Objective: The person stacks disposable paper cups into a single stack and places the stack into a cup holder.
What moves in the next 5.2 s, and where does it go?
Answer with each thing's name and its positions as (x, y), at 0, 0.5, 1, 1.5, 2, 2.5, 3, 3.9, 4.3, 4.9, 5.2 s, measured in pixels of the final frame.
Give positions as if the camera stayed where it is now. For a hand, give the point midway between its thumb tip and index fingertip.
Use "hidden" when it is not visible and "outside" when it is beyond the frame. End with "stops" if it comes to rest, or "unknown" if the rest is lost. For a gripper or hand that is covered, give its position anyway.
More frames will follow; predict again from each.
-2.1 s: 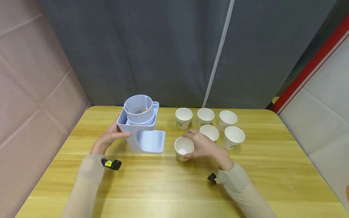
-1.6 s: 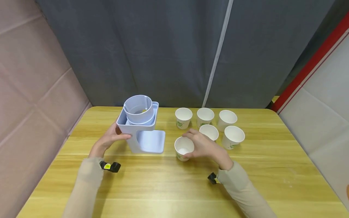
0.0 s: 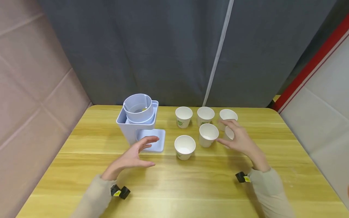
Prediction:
white paper cup: (185, 147) (185, 147) (185, 147) (184, 147) (184, 147) (185, 148) (185, 148) (185, 148) (184, 149) (184, 154) (184, 156)
white paper cup: (229, 134) (229, 134) (229, 134) (232, 135) (231, 136) (232, 135) (234, 130) (201, 128) (189, 134) (183, 139) (183, 141)
left hand: (155, 152) (172, 144) (178, 144) (181, 145) (184, 148) stops
right hand: (220, 132) (234, 131) (237, 134) (236, 135) (233, 136) (234, 134) (236, 130) (202, 129) (190, 135) (185, 140) (184, 142)

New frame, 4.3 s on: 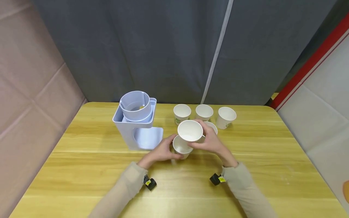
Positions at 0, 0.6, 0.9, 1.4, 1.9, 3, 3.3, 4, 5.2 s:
white paper cup: (190, 134) (184, 138) (183, 141) (184, 144) stops
right hand: (189, 134) (184, 139) (183, 141) (182, 143) (182, 143) (210, 127) stops

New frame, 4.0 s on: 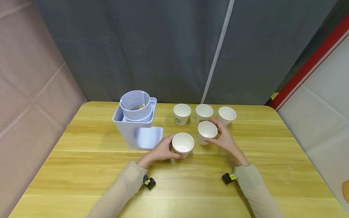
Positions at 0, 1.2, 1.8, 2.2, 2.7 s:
white paper cup: (207, 133) (209, 131) (209, 125) (199, 124) (187, 131)
right hand: (208, 130) (209, 129) (209, 123) (199, 122) (186, 130)

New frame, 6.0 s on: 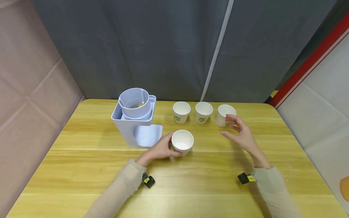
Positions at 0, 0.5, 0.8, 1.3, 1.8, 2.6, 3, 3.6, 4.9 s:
white paper cup: (225, 114) (225, 114) (225, 114) (225, 114) (226, 115) (229, 116) (231, 117) (225, 118) (187, 130)
right hand: (225, 125) (236, 115) (238, 111) (233, 110) (228, 110) unknown

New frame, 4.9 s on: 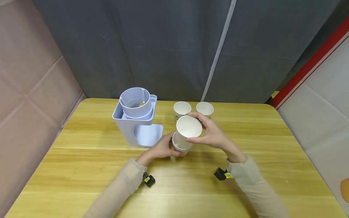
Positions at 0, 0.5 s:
white paper cup: (188, 130) (185, 137)
right hand: (187, 129) (183, 136)

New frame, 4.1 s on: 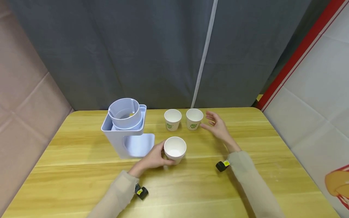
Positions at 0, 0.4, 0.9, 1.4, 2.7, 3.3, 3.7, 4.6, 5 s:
white paper cup: (194, 119) (194, 119) (194, 119) (193, 119) (196, 119) (202, 118) (205, 120) (202, 121) (195, 123)
right hand: (204, 118) (201, 115) (197, 115) (195, 115) (196, 115) (202, 115) (205, 117) (202, 119) (195, 120)

